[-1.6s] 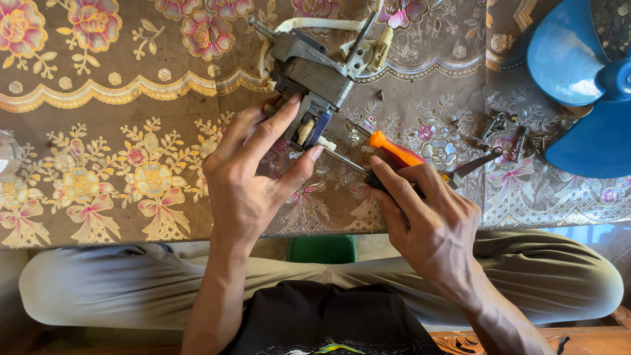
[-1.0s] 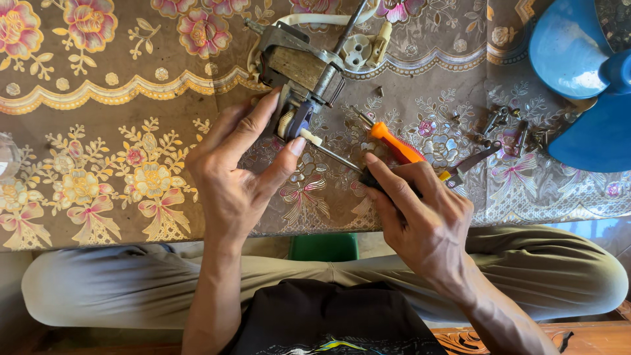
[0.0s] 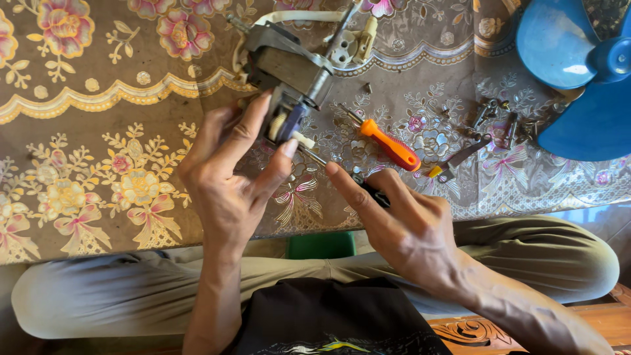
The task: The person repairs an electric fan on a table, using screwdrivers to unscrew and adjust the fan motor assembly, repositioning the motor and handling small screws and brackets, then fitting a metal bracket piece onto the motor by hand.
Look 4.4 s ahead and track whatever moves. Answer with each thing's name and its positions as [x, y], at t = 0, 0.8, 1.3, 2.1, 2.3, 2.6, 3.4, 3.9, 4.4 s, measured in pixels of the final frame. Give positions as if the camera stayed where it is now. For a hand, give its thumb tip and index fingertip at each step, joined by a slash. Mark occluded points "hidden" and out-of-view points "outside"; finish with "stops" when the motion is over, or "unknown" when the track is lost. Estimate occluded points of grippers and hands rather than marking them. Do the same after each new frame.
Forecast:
metal fan motor assembly: [287, 73] [287, 84] [288, 87] [287, 83] [291, 82] [286, 83] [292, 91] [303, 97] [303, 97]
black-handled screwdriver: [363, 187] [350, 194] [353, 192] [360, 186] [365, 187] [356, 187] [373, 190] [357, 191] [357, 191]
left hand: [289, 139]/[264, 100] [289, 152]/[262, 114] [293, 159]/[265, 121] [287, 155]/[257, 109] [294, 153]/[262, 107] [292, 153]/[262, 109] [294, 162]/[224, 95] [235, 159]/[192, 112] [349, 134]/[269, 5]
right hand: [372, 213]/[335, 166] [345, 209]/[332, 169] [346, 214]/[333, 180] [378, 223]/[327, 179] [373, 216]/[329, 168] [348, 200]/[334, 167] [368, 215]/[342, 187] [440, 166]/[438, 156] outside

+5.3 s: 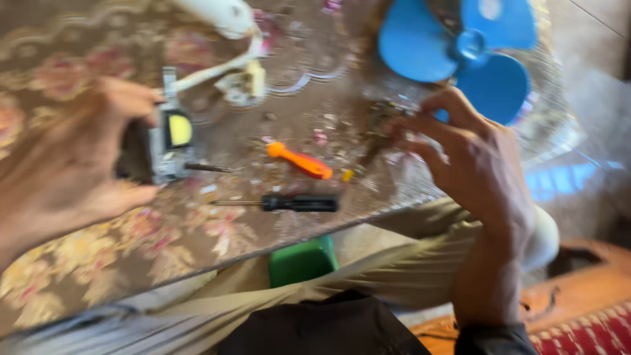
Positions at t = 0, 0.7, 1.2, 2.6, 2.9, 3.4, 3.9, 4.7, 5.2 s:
metal fan motor assembly: [163, 136] [173, 126] [141, 142] [29, 134] [30, 138] [60, 142] [50, 136] [50, 143] [53, 152]
orange and red screwdriver: [291, 158] [291, 158] [291, 158] hidden hidden hidden [280, 137] [220, 185] [221, 185]
left hand: [156, 184]/[145, 110] [217, 226]/[185, 111] [59, 199]/[141, 121] outside outside outside/[31, 101] outside/[19, 92] outside/[19, 99] outside/[32, 112]
right hand: [405, 146]/[395, 127] [392, 130]/[387, 130] [382, 118]/[382, 125] [100, 178]/[92, 164] [109, 168]/[101, 157] [107, 167]/[120, 138] [235, 148]/[236, 137] [162, 187]/[155, 174] [167, 196]/[165, 176]

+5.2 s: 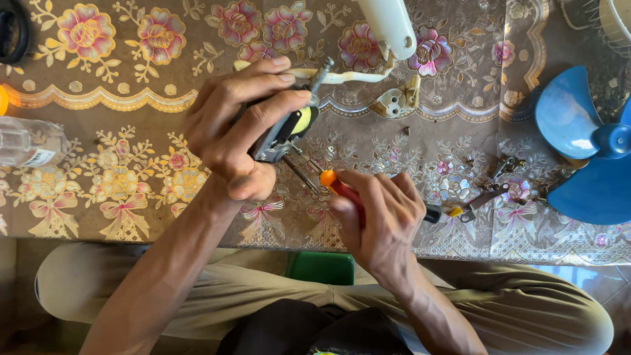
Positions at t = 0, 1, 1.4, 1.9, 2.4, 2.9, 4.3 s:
metal fan motor assembly: [283, 126] [267, 101] [258, 67] [265, 31] [259, 27] [259, 30] [263, 22]
orange and red screwdriver: [339, 187] [345, 161] [333, 87] [346, 47] [324, 25] [310, 19] [325, 33]
left hand: [245, 192]/[301, 92] [201, 100]/[272, 52] outside/[270, 24] outside outside outside outside
right hand: [332, 192]/[344, 176] [368, 176]/[383, 146] [329, 79]/[374, 62] [368, 64]/[374, 36] [354, 26]/outside [339, 6]/outside [360, 43]/outside

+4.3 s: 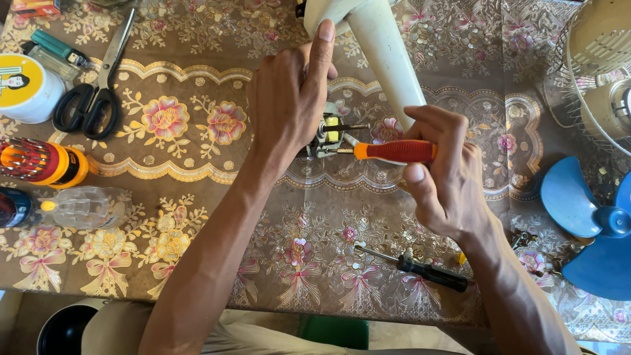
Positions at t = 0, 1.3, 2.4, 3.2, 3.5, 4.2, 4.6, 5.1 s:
right hand: [414, 164]/[426, 121] [403, 151]/[414, 145] [413, 163]/[420, 134] [406, 159]/[414, 137] [405, 153]/[411, 124] [398, 155]/[407, 144] [405, 160]/[415, 140] [408, 159]/[411, 135]

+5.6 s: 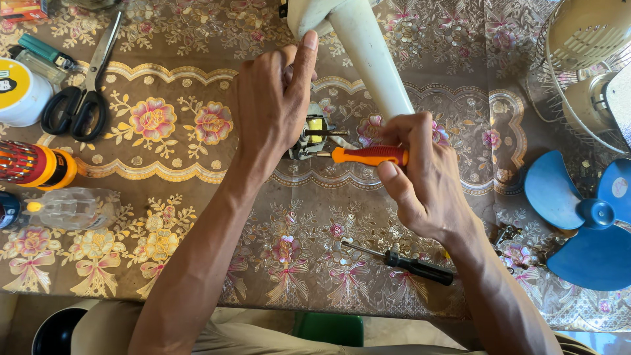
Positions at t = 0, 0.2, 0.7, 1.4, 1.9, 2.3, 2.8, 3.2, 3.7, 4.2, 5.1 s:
left hand: [314, 35]/[308, 82] [311, 35]/[308, 82] [312, 36]/[309, 81] [311, 35]/[306, 84] [310, 35]/[307, 81] [311, 35]/[308, 78] [309, 37]/[307, 80] [306, 40]/[307, 79] [302, 43]/[302, 88] [311, 45]/[312, 73] [307, 35]/[300, 80]
right hand: [387, 161]/[398, 135] [379, 152]/[390, 146] [381, 159]/[388, 141] [379, 153]/[386, 141] [379, 148]/[390, 149] [382, 155]/[393, 138] [389, 162]/[394, 131] [364, 162]/[384, 140] [367, 165]/[385, 150] [377, 155]/[383, 136] [374, 153]/[379, 126]

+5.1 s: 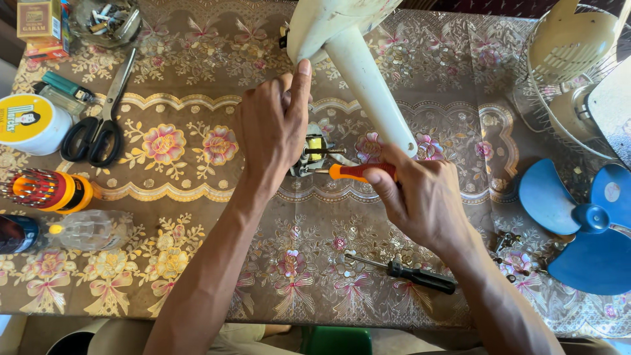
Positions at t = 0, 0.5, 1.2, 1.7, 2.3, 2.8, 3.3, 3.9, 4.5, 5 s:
right hand: [372, 168]/[376, 143] [371, 165]/[373, 147] [368, 165]/[385, 149] [361, 169]/[380, 155] [375, 172]/[385, 148] [371, 170]/[381, 146] [372, 172]/[382, 147] [361, 167]/[378, 143] [371, 166]/[381, 164] [368, 166]/[378, 157]

